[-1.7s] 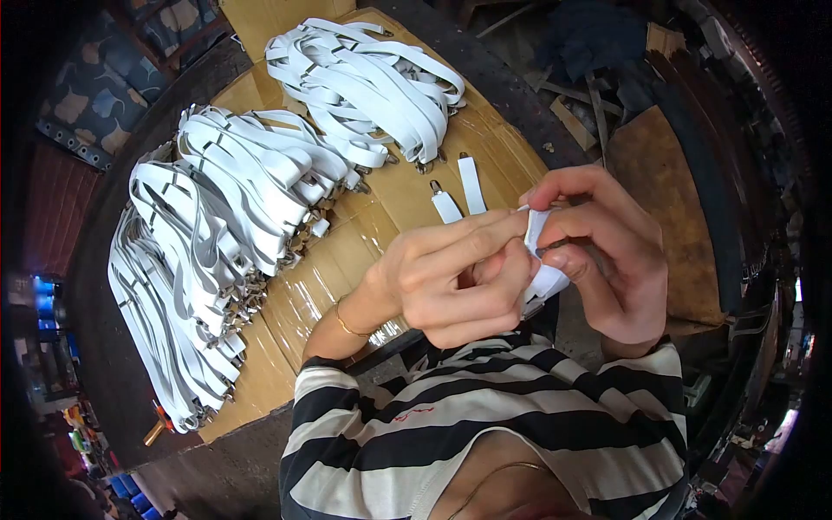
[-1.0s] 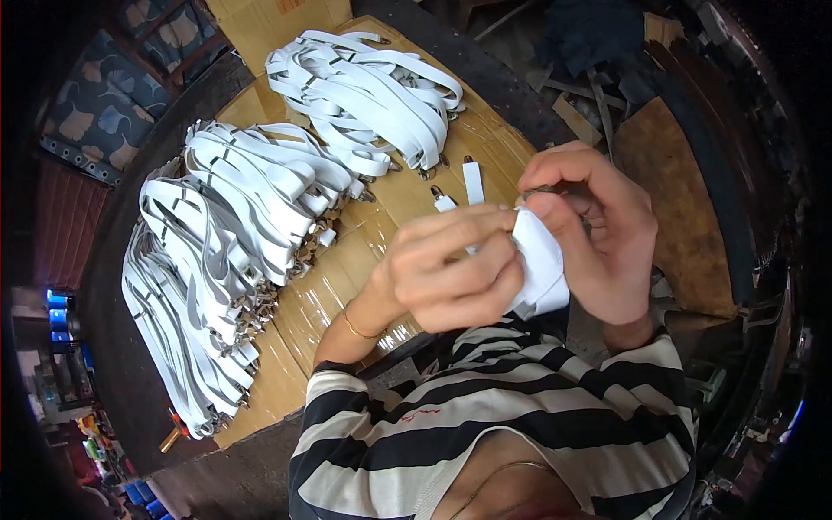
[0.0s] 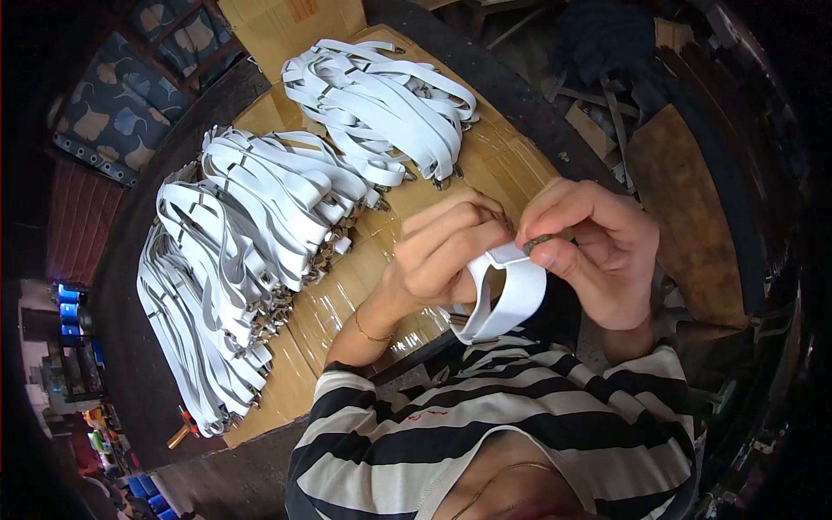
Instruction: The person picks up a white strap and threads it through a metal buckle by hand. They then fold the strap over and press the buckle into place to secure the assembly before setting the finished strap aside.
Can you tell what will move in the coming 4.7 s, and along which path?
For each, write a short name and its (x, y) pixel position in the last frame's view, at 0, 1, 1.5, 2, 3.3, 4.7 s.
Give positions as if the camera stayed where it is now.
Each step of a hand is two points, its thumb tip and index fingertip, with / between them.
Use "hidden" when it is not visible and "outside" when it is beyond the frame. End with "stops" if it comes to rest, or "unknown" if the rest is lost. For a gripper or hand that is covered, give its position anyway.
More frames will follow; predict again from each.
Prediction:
small flat metal piece: (538, 242) (543, 227) (536, 241) (538, 250) (553, 251) hidden
left hand: (508, 240)/(503, 223) (513, 244)/(510, 227) (519, 240)/(507, 216) (525, 243)/(514, 217) (532, 258)/(521, 233) (519, 263)/(518, 250)
right hand: (534, 247)/(535, 233) (539, 237)/(541, 226) (537, 240)/(548, 238) (542, 248)/(548, 242) (553, 263)/(548, 226) (541, 256)/(542, 239)

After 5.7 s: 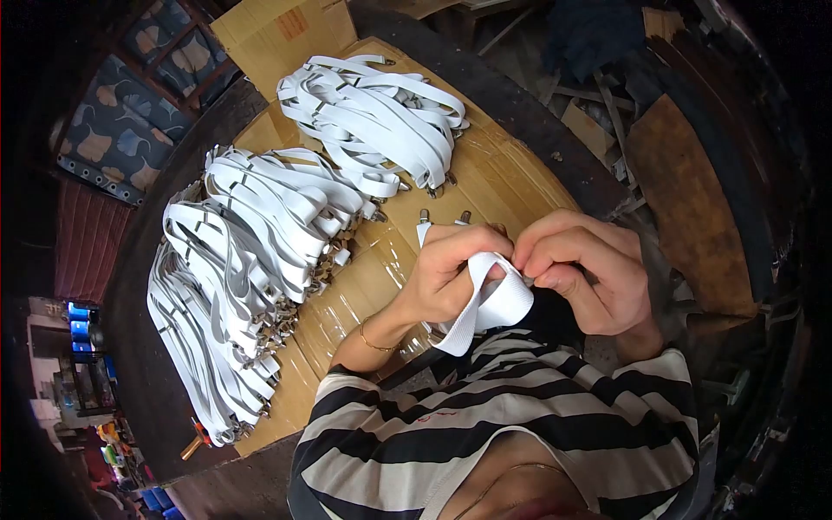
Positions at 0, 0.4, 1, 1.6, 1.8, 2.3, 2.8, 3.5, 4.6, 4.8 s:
white suspender strap: (499, 294) (500, 283) (499, 283) (503, 290) (503, 279) (504, 287) (506, 279) (503, 275) (491, 292) (487, 296)
small flat metal piece: (528, 279) hidden hidden hidden hidden hidden (510, 244) (511, 227) (521, 265) (522, 272)
left hand: (504, 268)/(508, 263) (501, 251)/(500, 238) (485, 245)/(490, 228) (483, 258)/(494, 237) (485, 247)/(490, 227) (492, 255)/(495, 237) (488, 245)/(493, 226) (491, 246)/(495, 233) (499, 261)/(501, 253) (502, 274)/(506, 263)
right hand: (536, 275)/(533, 266) (519, 244)/(522, 234) (512, 245)/(513, 240) (516, 261)/(517, 254) (519, 236)/(515, 233) (521, 256)/(522, 252) (524, 232)/(523, 226) (515, 225)/(511, 211) (526, 258)/(523, 255) (529, 264)/(528, 256)

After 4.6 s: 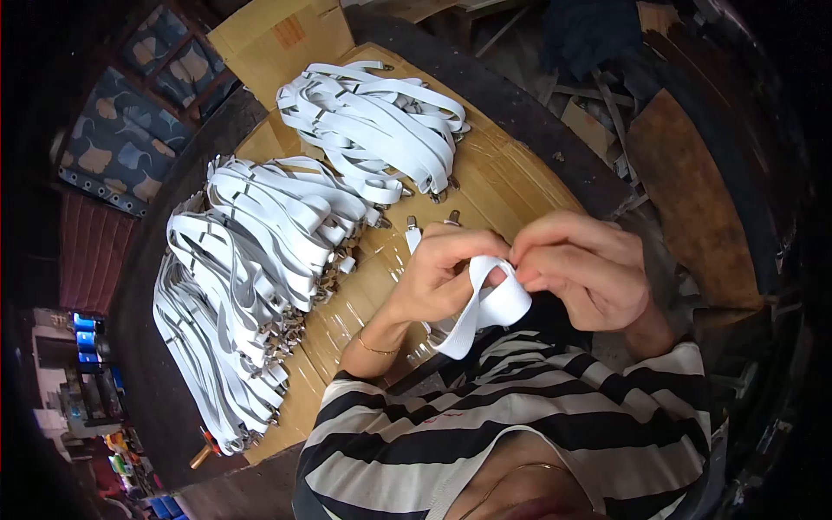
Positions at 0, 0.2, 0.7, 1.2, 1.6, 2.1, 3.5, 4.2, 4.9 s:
white suspender strap: (497, 298) (493, 302) (492, 299) (487, 288) (490, 284) (491, 294) (488, 282) (498, 296) (492, 284)
small flat metal piece: (526, 270) (527, 277) (522, 266) (515, 255) (510, 245) hidden hidden hidden hidden
left hand: (504, 266)/(506, 258) (507, 279)/(511, 268) (496, 270)/(501, 262) (496, 264)/(498, 256) (494, 257)/(495, 244) (478, 263)/(498, 247) (484, 244)/(487, 228) (485, 263)/(496, 240) (473, 257)/(484, 232)
right hand: (531, 263)/(528, 260) (534, 269)/(533, 261) (524, 275)/(524, 265) (513, 255)/(519, 251) (517, 245)/(521, 236) (511, 266)/(518, 267) (507, 262)/(506, 245) (520, 254)/(526, 249) (511, 262)/(510, 250)

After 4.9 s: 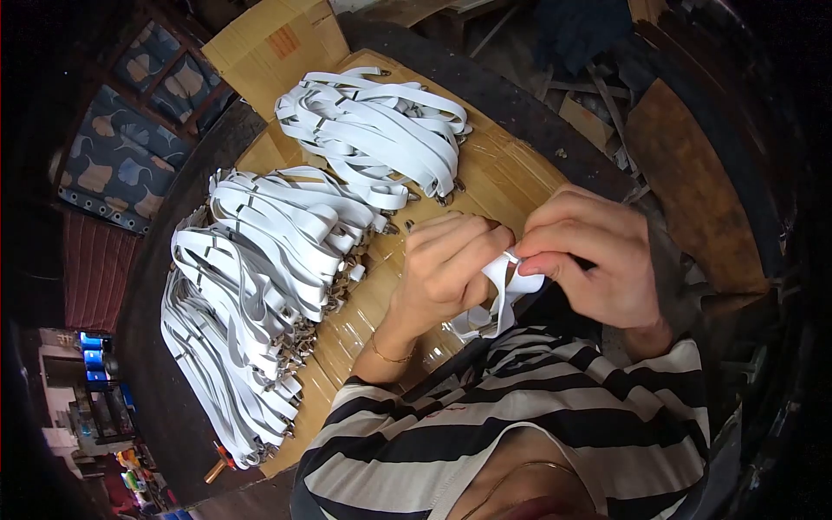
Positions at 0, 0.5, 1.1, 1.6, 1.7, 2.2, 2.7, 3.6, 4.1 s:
white suspender strap: (510, 285) (507, 274) (505, 276) (502, 276) (503, 278) (495, 268) (496, 287) (495, 269) (491, 262)
small flat metal piece: hidden hidden (520, 236) (522, 242) (518, 242) (535, 233) (525, 255) (508, 224) (516, 231)
left hand: (489, 258)/(499, 234) (493, 246)/(497, 228) (486, 239)/(492, 224) (487, 238)/(496, 221) (490, 240)/(493, 218) (496, 238)/(494, 226) (489, 255)/(492, 242) (480, 253)/(475, 226) (486, 245)/(477, 223)
right hand: (529, 262)/(528, 250) (568, 200)/(556, 193) (512, 242)/(515, 227) (515, 251)/(514, 236) (506, 248)/(504, 234) (533, 240)/(522, 219) (519, 268)/(514, 251) (502, 237)/(498, 228) (518, 243)/(504, 231)

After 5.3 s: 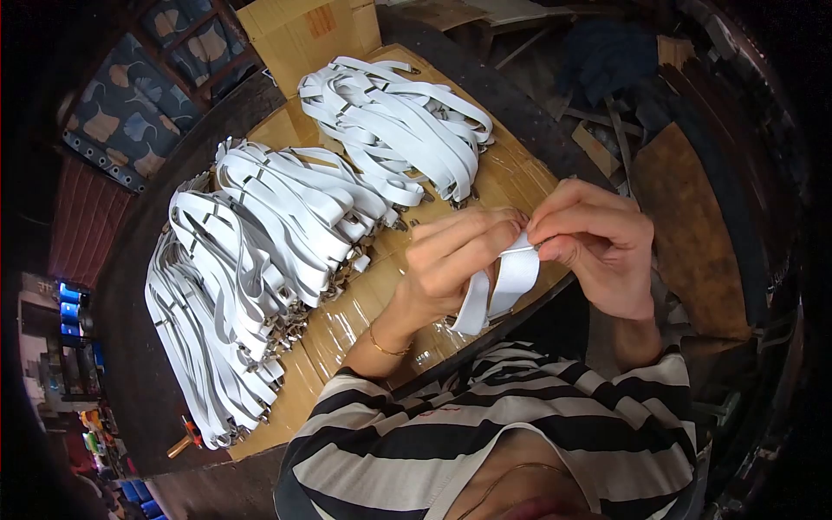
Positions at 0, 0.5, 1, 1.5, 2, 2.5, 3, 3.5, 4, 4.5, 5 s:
white suspender strap: (511, 272) (503, 282) (496, 287) (493, 290) (501, 287) (498, 280) (503, 287) (517, 282) (513, 264) (517, 277) (518, 268)
small flat metal piece: (542, 243) (562, 248) hidden hidden hidden hidden hidden hidden (548, 242) hidden hidden
left hand: (517, 255)/(516, 227) (520, 255)/(525, 242) (515, 266)/(517, 250) (508, 264)/(514, 255) (512, 259)/(518, 247) (512, 260)/(521, 251) (516, 267)/(517, 248) (521, 262)/(518, 239) (518, 242)/(509, 223) (518, 241)/(521, 226) (514, 241)/(514, 223)
right hand: (539, 248)/(533, 233) (553, 250)/(541, 239) (540, 272)/(532, 272) (532, 277)/(528, 267) (534, 256)/(533, 243) (552, 293)/(551, 288) (541, 271)/(539, 261) (539, 246)/(539, 240) (550, 260)/(544, 223) (548, 245)/(547, 251) (545, 245)/(551, 243)

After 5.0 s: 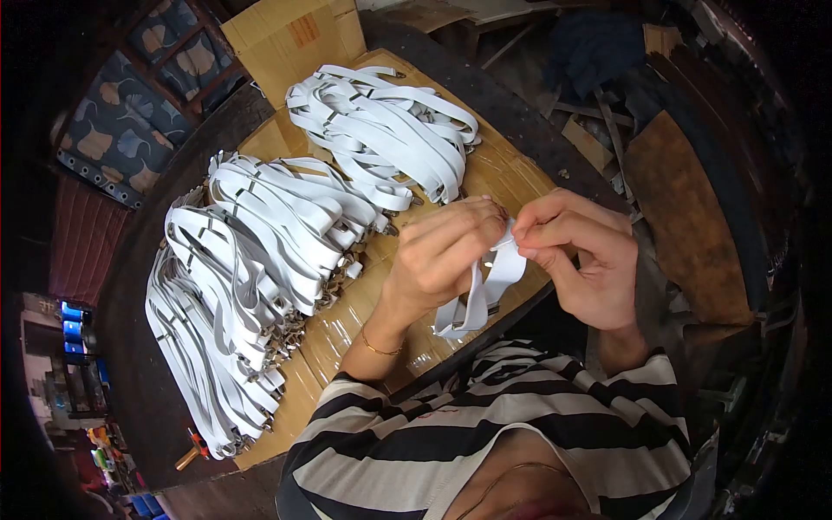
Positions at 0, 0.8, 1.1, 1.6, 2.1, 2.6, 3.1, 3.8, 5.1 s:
white suspender strap: (501, 269) (499, 274) (491, 270) (497, 265) (511, 252) (510, 265) (501, 267) (513, 283) (513, 319)
small flat metal piece: hidden hidden hidden (521, 236) (525, 243) (530, 250) (535, 257) (513, 258) hidden
left hand: (496, 242)/(494, 224) (502, 244)/(501, 228) (500, 243)/(495, 227) (496, 242)/(492, 223) (492, 227)/(496, 213) (530, 258)/(524, 217) (486, 254)/(495, 227) (485, 266)/(493, 247) (509, 297)/(508, 290)
right hand: (526, 244)/(531, 242) (521, 242)/(515, 239) (525, 247)/(522, 238) (529, 235)/(525, 221) (532, 209)/(530, 192) (547, 245)/(549, 229) (546, 259)/(541, 245) (521, 248)/(518, 238) (557, 313)/(548, 303)

